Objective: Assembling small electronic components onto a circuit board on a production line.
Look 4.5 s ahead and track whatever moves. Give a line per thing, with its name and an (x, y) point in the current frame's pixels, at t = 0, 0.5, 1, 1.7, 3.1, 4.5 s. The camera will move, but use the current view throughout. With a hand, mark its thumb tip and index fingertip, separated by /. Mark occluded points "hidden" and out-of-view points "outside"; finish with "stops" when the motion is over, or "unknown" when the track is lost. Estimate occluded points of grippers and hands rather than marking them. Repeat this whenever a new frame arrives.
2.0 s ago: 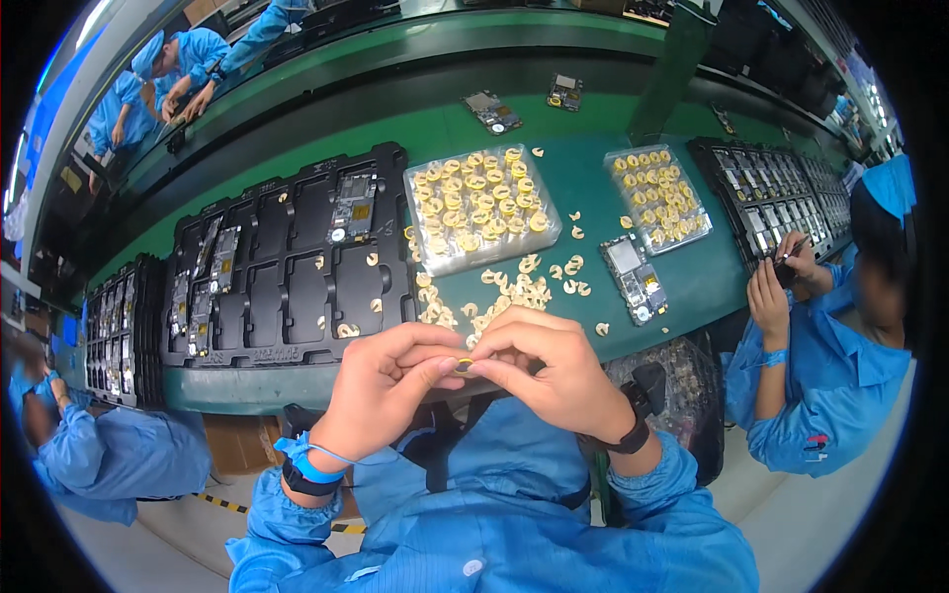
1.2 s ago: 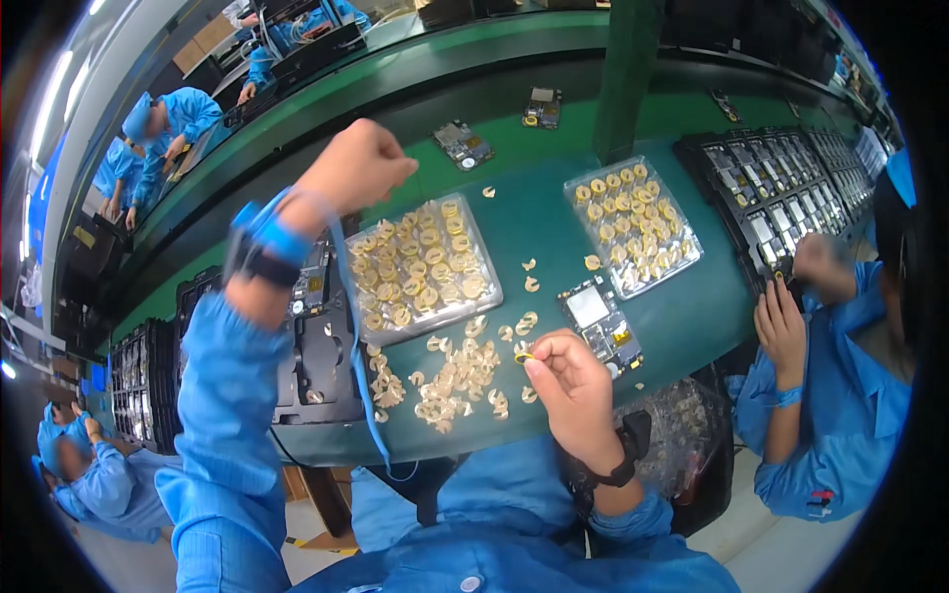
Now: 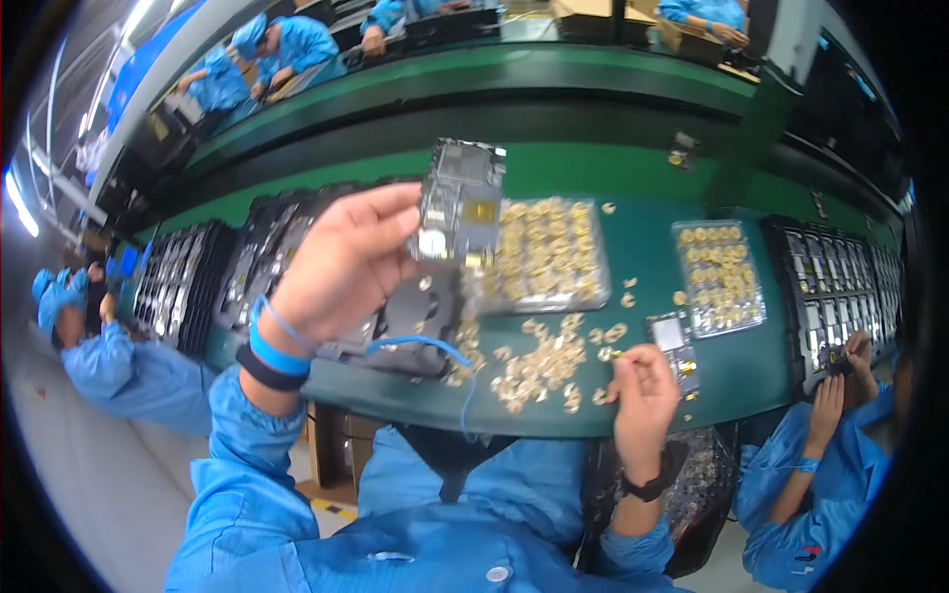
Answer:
black circuit board with silver shield: (461, 203) (467, 363) (484, 376) (484, 378) (487, 371) (487, 368)
small yellow ring: (614, 354) (527, 437) (468, 437) (464, 435) (453, 429) (446, 432)
left hand: (421, 210)/(449, 189) (408, 383)/(431, 362) (422, 411)/(440, 387) (417, 413)/(436, 390) (416, 435)/(419, 375) (406, 418)/(414, 370)
right hand: (619, 363)/(622, 360) (498, 434)/(501, 426) (446, 441)/(449, 436) (445, 440)/(448, 435) (442, 442)/(435, 424) (450, 445)/(420, 419)

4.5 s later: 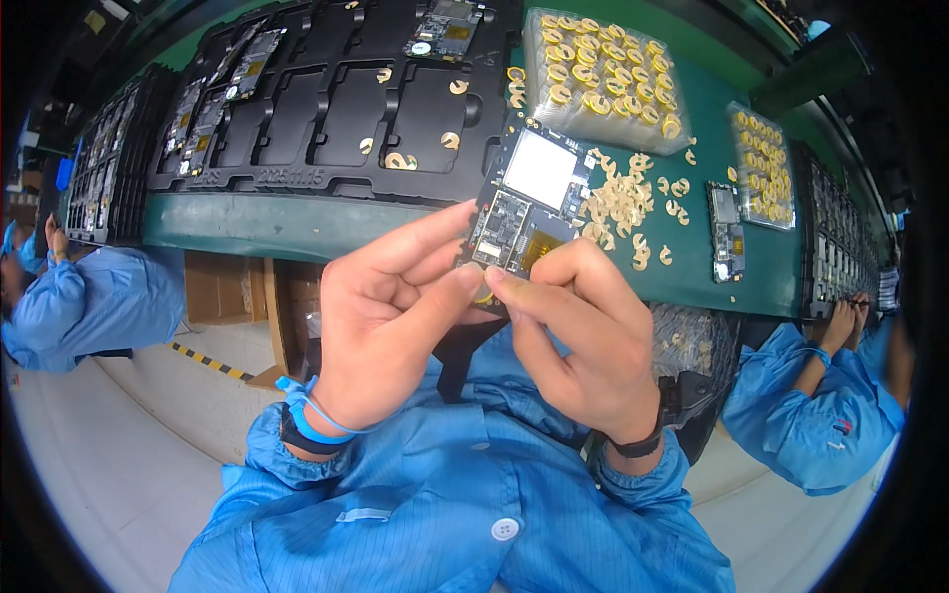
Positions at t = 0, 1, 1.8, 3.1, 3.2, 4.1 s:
black circuit board with silver shield: (526, 212) (606, 169) (754, 15) stops
small yellow ring: (482, 294) (530, 263) (639, 23) hidden hidden hidden
left hand: (468, 272)/(474, 197) (525, 268)/(521, 188) (391, 173)/(390, 141) (476, 259)/(482, 233) (479, 262)/(484, 235) (496, 280)/(508, 239)
right hand: (525, 312)/(500, 272) (594, 251)/(606, 265) (674, 26)/(678, 18) (521, 284)/(524, 256) (520, 283)/(522, 257) (512, 289)/(519, 277)

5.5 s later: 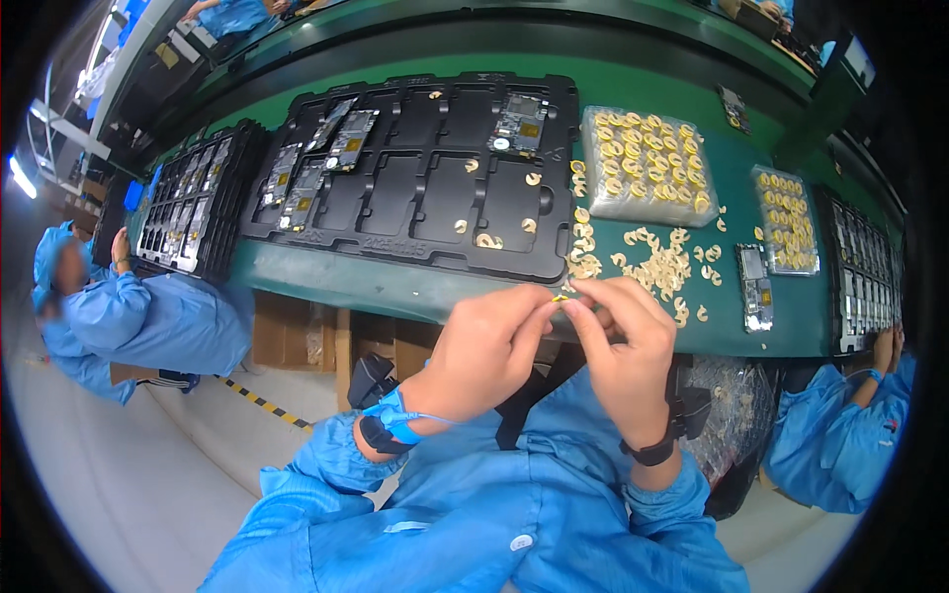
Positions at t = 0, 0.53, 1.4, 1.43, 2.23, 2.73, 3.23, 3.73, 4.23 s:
black circuit board with silver shield: (351, 139) (346, 142) (345, 167) (358, 173) (545, 285) (592, 295) (579, 295) stops
small yellow ring: (562, 296) (624, 266) (623, 282) (624, 283) (583, 308) (623, 286) (563, 340) (538, 345) (536, 347)
left hand: (547, 308)/(551, 297) (345, 161)/(325, 172) (304, 195)/(307, 180) (310, 201)/(315, 184) (494, 316)/(496, 280) (535, 348)/(543, 321) (522, 345)/(541, 322) (519, 355)/(540, 322) (525, 362)/(539, 325)
right hand: (579, 305)/(577, 292) (626, 273)/(624, 273) (629, 288)/(631, 287) (630, 289)/(631, 288) (596, 317)/(600, 308) (625, 296)/(622, 287) (594, 335)/(601, 326) (558, 350)/(567, 339) (560, 352)/(567, 337)

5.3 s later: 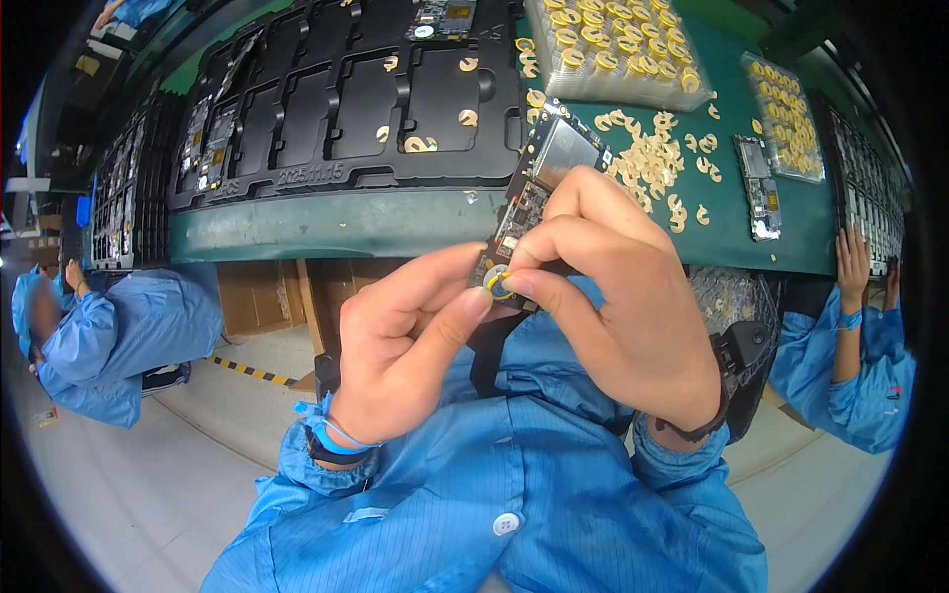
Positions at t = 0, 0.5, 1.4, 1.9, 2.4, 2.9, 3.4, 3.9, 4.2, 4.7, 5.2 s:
black circuit board with silver shield: (540, 205) (537, 202) (534, 186) (511, 198) (499, 182) (583, 123) outside outside stops
small yellow ring: (498, 282) (494, 281) (479, 266) (463, 262) (462, 259) (566, 221) outside hidden hidden hidden hidden
small yellow ring: hidden hidden hidden hidden hidden hidden hidden outside (510, 53) (413, 177) (433, 188)
left hand: (481, 296)/(499, 244) (479, 295)/(495, 248) (476, 280)/(488, 238) (455, 265)/(474, 234) (459, 265)/(473, 230) (506, 231)/(507, 186) (416, 138)/(403, 105) (403, 142)/(399, 116) (404, 155)/(402, 129) (390, 179)/(401, 159) (442, 202)/(442, 163)
right hand: (531, 278)/(537, 267) (528, 281)/(533, 267) (508, 270)/(520, 253) (509, 253)/(519, 219) (543, 233)/(555, 186) (639, 177)/(649, 117) outside outside (515, 58)/(511, 44) (445, 187)/(432, 164) (457, 202)/(452, 179)

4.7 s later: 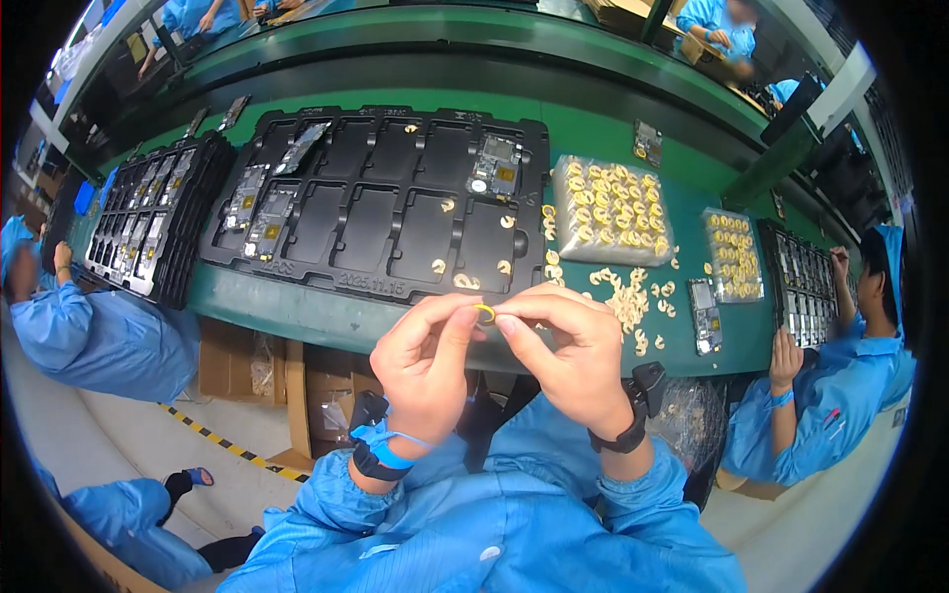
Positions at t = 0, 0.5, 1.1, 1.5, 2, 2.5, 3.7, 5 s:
black circuit board with silver shield: (497, 165) (497, 165) (497, 165) (497, 165) (497, 165) (499, 164) (525, 254) (517, 263)
small yellow ring: (485, 313) (496, 321) (527, 329) (549, 327) (597, 310) (599, 310) (517, 330) (480, 324)
left hand: (468, 311)/(475, 298) (497, 332)/(500, 305) (516, 341)/(528, 308) (522, 334)/(555, 297) (475, 189)/(453, 186) (485, 182)/(457, 175) (452, 292)/(468, 255) (473, 346)/(468, 285)
right hand: (507, 323)/(501, 307) (508, 333)/(509, 318) (601, 328)/(607, 336) (550, 329)/(549, 329) (591, 318)/(592, 318) (592, 319)/(594, 318) (525, 341)/(529, 333) (495, 338)/(505, 330)

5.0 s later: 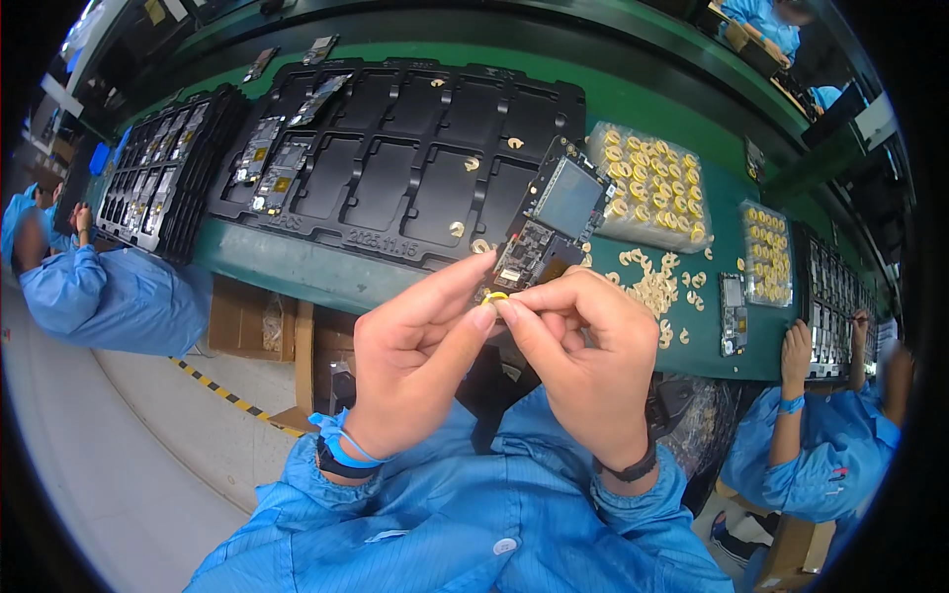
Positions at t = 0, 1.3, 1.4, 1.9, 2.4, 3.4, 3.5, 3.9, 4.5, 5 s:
black circuit board with silver shield: (544, 230) (537, 236) (535, 233) (519, 244) (613, 223) (684, 119) stops
small yellow ring: (495, 298) (483, 300) (482, 297) hidden hidden (683, 136) stops
small yellow ring: hidden hidden hidden hidden hidden hidden hidden (647, 142) (608, 129) (605, 128)
left hand: (486, 320)/(487, 251) (475, 298)/(484, 248) (476, 299)/(484, 249) (484, 301)/(480, 265) (606, 293)/(602, 243) (551, 111)/(552, 107) (553, 110)/(555, 106) (586, 124)/(587, 120) (604, 135)/(611, 141) (594, 135)/(605, 135)
right hand: (512, 314)/(524, 306) (527, 331)/(511, 298) (524, 330)/(511, 299) (524, 334)/(523, 306) (646, 291)/(653, 305) (672, 143)/(672, 131) (664, 157)/(664, 142) (651, 147)/(652, 140) (618, 139)/(624, 131) (622, 135)/(621, 131)

